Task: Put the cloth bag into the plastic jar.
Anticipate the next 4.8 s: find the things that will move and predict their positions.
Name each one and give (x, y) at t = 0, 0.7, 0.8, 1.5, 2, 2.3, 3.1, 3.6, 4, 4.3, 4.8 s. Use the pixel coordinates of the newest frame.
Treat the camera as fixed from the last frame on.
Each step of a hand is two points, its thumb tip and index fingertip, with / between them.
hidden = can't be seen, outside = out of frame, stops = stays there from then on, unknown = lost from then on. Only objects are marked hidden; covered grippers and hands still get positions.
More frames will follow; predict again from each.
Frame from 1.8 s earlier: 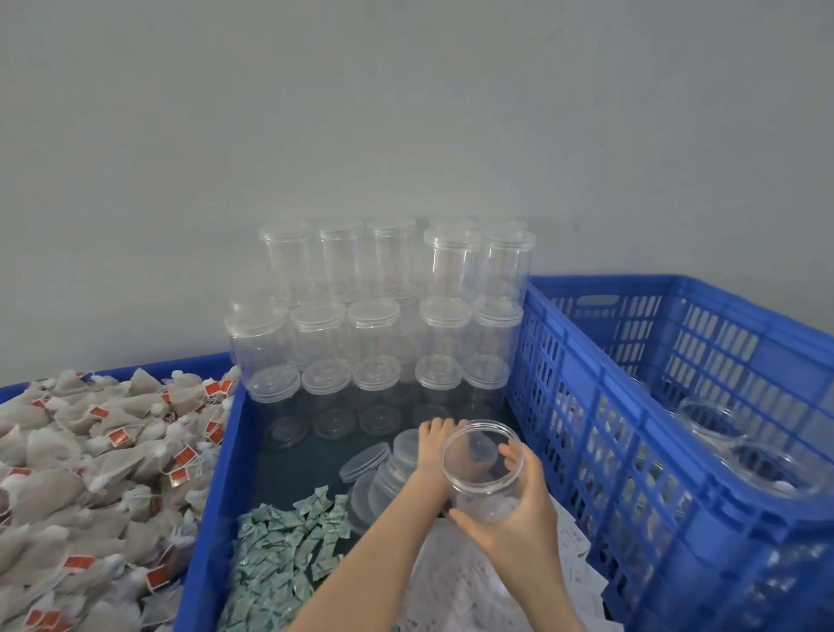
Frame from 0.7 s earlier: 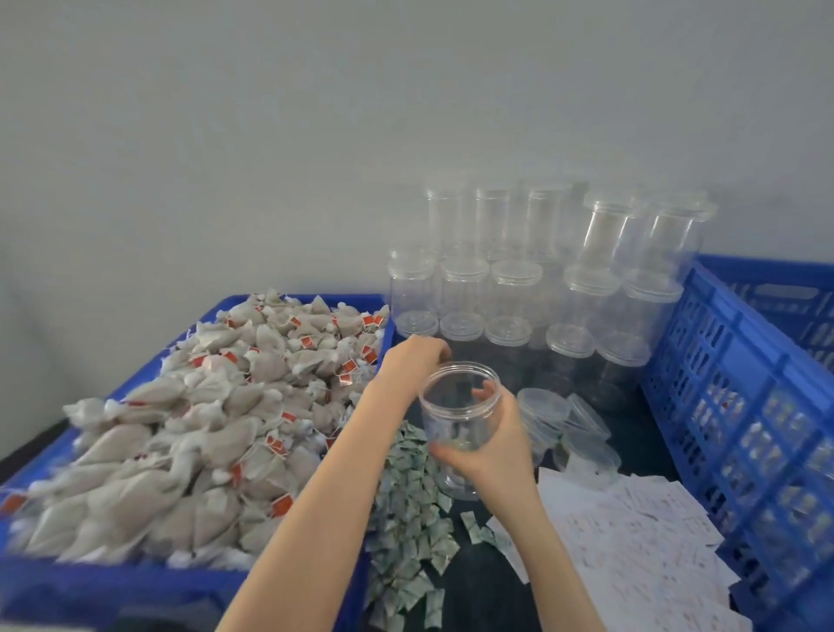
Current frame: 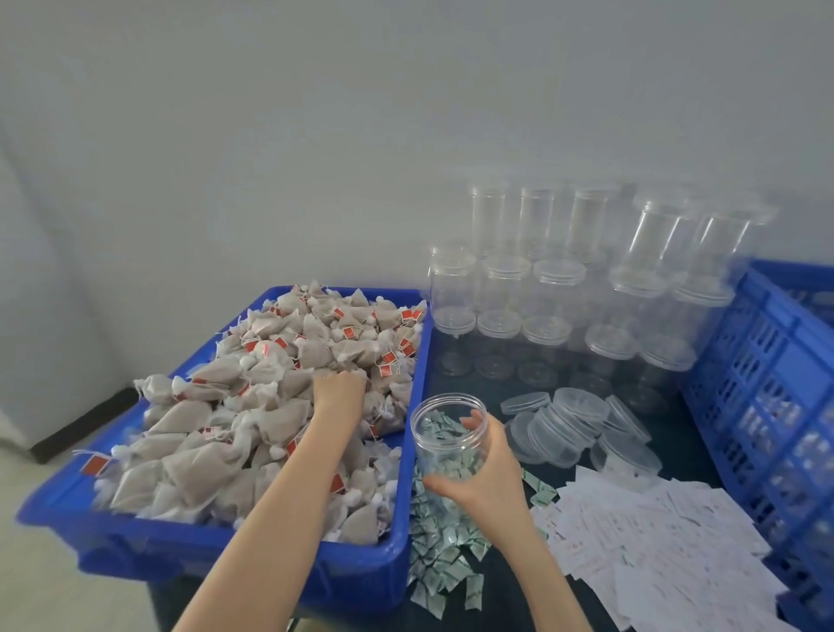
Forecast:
white cloth bag with red tag: hidden (370, 372) (376, 364) (452, 430) (457, 469) (454, 470) hidden hidden hidden hidden hidden
white cloth bag with red tag: hidden hidden hidden hidden hidden hidden (451, 420) (451, 475) stops
left hand: (345, 391)/(350, 387) (379, 363)/(384, 367) (378, 350)/(384, 349) (463, 418)/(477, 417) (401, 415)/(402, 412) (391, 431)/(395, 422) (461, 427)/(466, 411) (434, 384)/(447, 378) (389, 461)/(389, 459) (390, 446)/(390, 444) (401, 335)/(407, 337)

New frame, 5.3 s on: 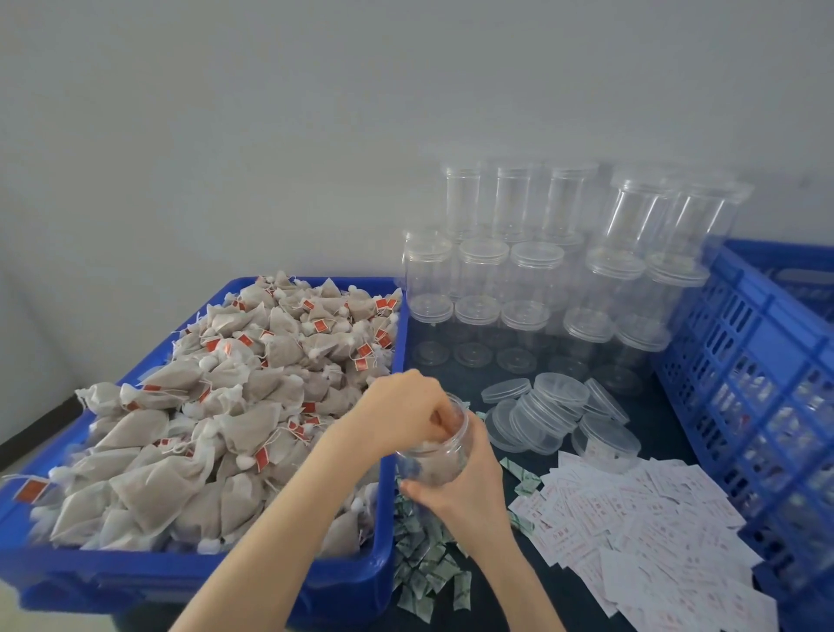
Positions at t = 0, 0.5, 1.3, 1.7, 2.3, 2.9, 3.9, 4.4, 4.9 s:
white cloth bag with red tag: (438, 439) (458, 460) (451, 466) (447, 466) hidden hidden hidden hidden hidden
white cloth bag with red tag: hidden hidden (366, 392) (418, 383) (439, 439) (438, 436) (442, 439) stops
left hand: (447, 419)/(456, 429) (378, 410)/(382, 401) (365, 369)/(376, 365) (411, 357)/(428, 360) (442, 441)/(470, 430) (358, 477)/(363, 457) (343, 421)/(352, 389) (352, 408)/(357, 402) (371, 411)/(371, 402)

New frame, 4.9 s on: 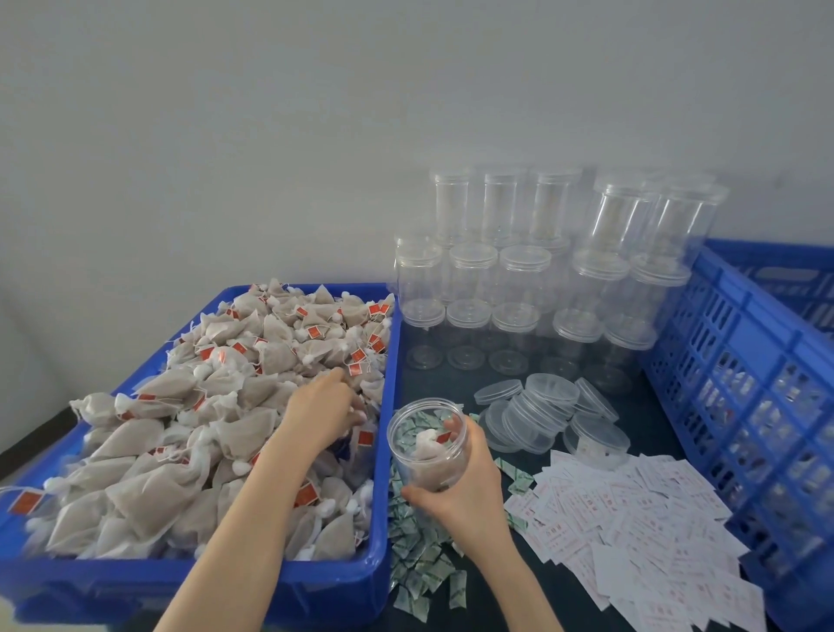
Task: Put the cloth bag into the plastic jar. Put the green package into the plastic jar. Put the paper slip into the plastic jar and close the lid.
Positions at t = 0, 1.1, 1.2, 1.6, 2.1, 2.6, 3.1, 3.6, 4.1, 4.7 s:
clear plastic jar: (430, 450) (452, 445) (454, 449) (487, 456) (540, 472) (546, 485) (549, 492) (588, 499) (676, 501) (698, 510)
white cloth bag with red tag: (357, 412) (457, 426) (459, 443) (499, 440) (552, 461) (560, 473) (565, 473) (605, 479) (697, 494) (720, 504)
small green packet: hidden hidden hidden hidden hidden (460, 443) (544, 475) hidden hidden hidden
left hand: (365, 414)/(365, 405) (454, 414)/(464, 419) (458, 426)/(473, 432) (489, 399)/(502, 404) (477, 471)/(467, 462) (451, 454)/(461, 453) (542, 469)/(554, 470) (584, 447)/(598, 452) (613, 518)/(603, 509) (599, 481)/(596, 469)
right hand: (397, 496)/(444, 413) (413, 489)/(457, 412) (414, 489)/(460, 412) (449, 491)/(495, 421) (502, 504)/(554, 439) (507, 516)/(555, 453) (510, 525)/(558, 452) (546, 525)/(599, 458) (624, 528)/(697, 473) (641, 529)/(720, 481)

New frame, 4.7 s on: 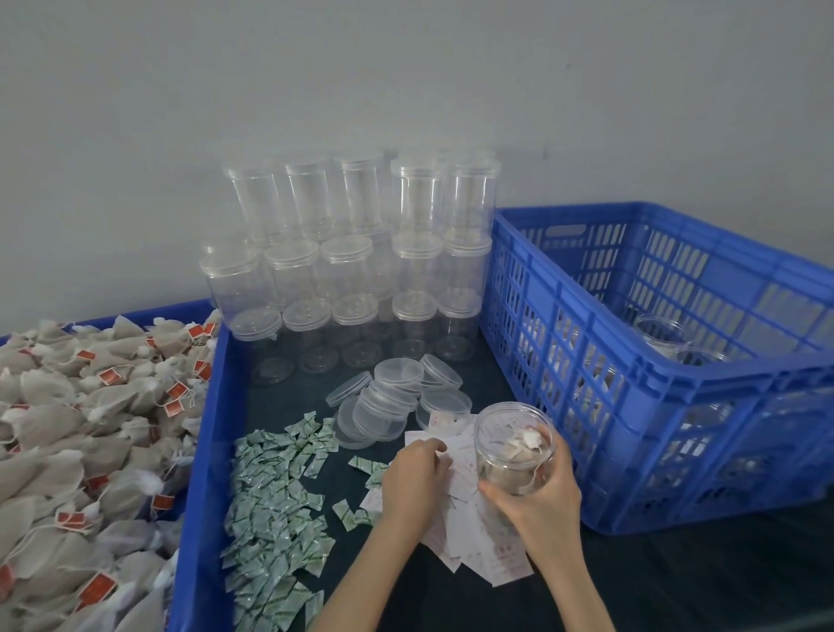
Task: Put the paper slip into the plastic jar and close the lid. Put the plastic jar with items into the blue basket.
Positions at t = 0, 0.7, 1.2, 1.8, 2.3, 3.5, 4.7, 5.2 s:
clear plastic jar: (512, 453) (495, 456) (477, 455) (467, 436) (429, 426) (615, 175) (622, 301) (618, 310)
white cloth bag with red tag: (526, 443) (508, 445) (491, 442) (481, 425) (435, 410) hidden hidden hidden
white printed paper slip: (444, 459) (437, 455) (460, 398) (459, 440) (422, 424) (614, 165) hidden hidden
left hand: (445, 451)/(443, 439) (423, 438)/(424, 440) (443, 387)/(444, 384) (482, 466)/(463, 373) (448, 448)/(399, 343) (462, 454)/(475, 448) (450, 339)/(467, 330) (439, 341)/(453, 332)
right hand: (472, 487)/(525, 423) (457, 496)/(506, 425) (440, 496)/(487, 420) (428, 488)/(469, 405) (415, 438)/(430, 360) (612, 136)/(635, 135) (599, 300)/(623, 268) (610, 313)/(610, 278)

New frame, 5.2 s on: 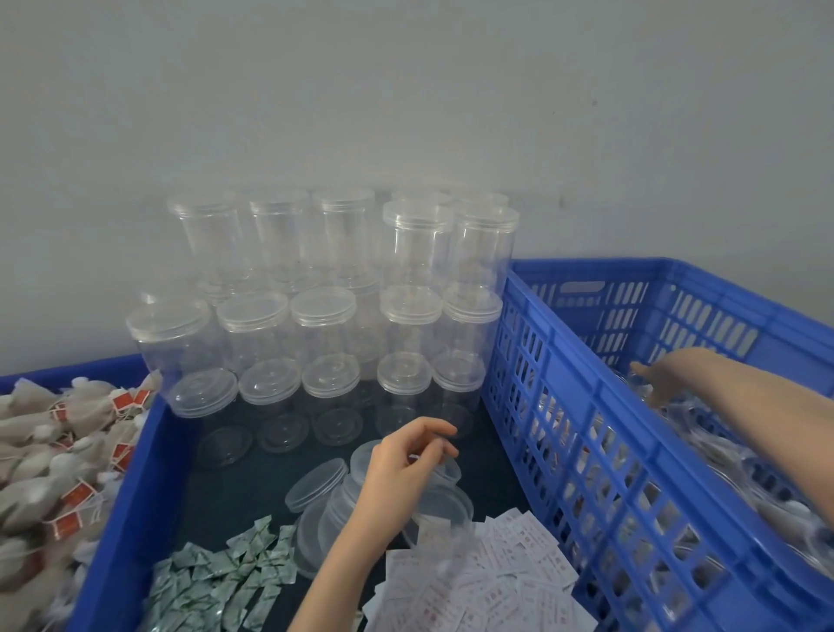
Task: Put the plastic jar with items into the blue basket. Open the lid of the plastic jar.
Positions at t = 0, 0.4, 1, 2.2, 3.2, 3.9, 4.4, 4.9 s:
clear plastic jar: (417, 250) (417, 250) (417, 250) (400, 247) (325, 494) (292, 570) (305, 538) (296, 536)
clear round plastic lid: (418, 214) (418, 214) (418, 214) (401, 210) (312, 451) (278, 528) (293, 498) (283, 492)
left hand: (436, 442)/(456, 433) (422, 444)/(444, 436) (276, 368)/(280, 346) (419, 278)/(357, 242) (348, 487)/(344, 398) (279, 620)/(292, 427) (348, 541)/(236, 420) (338, 483)/(275, 419)
right hand: (639, 392)/(635, 347) (628, 392)/(639, 350) (497, 297)/(536, 305) (412, 371)/(406, 364) (282, 551)/(319, 447) (255, 629)/(307, 493) (233, 583)/(321, 475) (215, 600)/(300, 493)

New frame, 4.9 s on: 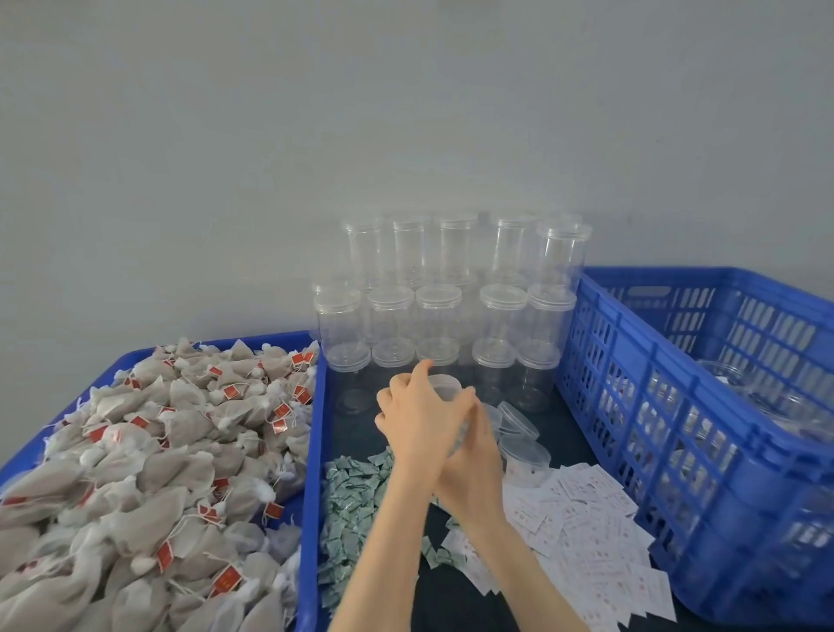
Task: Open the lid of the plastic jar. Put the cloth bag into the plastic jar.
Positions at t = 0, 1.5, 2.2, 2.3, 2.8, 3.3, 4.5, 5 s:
clear plastic jar: (444, 420) (457, 474) (458, 498) (464, 496) (493, 493) (548, 498) (390, 505) (350, 516)
clear round plastic lid: (440, 388) (457, 443) (455, 466) (465, 458) (480, 436) (498, 400) (471, 418) (471, 418)
left hand: (473, 386)/(429, 351) (492, 474)/(463, 399) (491, 458)/(440, 435) (506, 479)/(461, 422) (498, 465)/(467, 403) (514, 418)/(480, 387) (293, 466)/(293, 444) (247, 451)/(246, 458)
right hand: (405, 441)/(444, 398) (426, 503)/(469, 429) (432, 526)/(471, 466) (437, 523)/(480, 458) (457, 521)/(511, 458) (505, 523)/(560, 464) (358, 552)/(398, 463) (318, 571)/(360, 469)

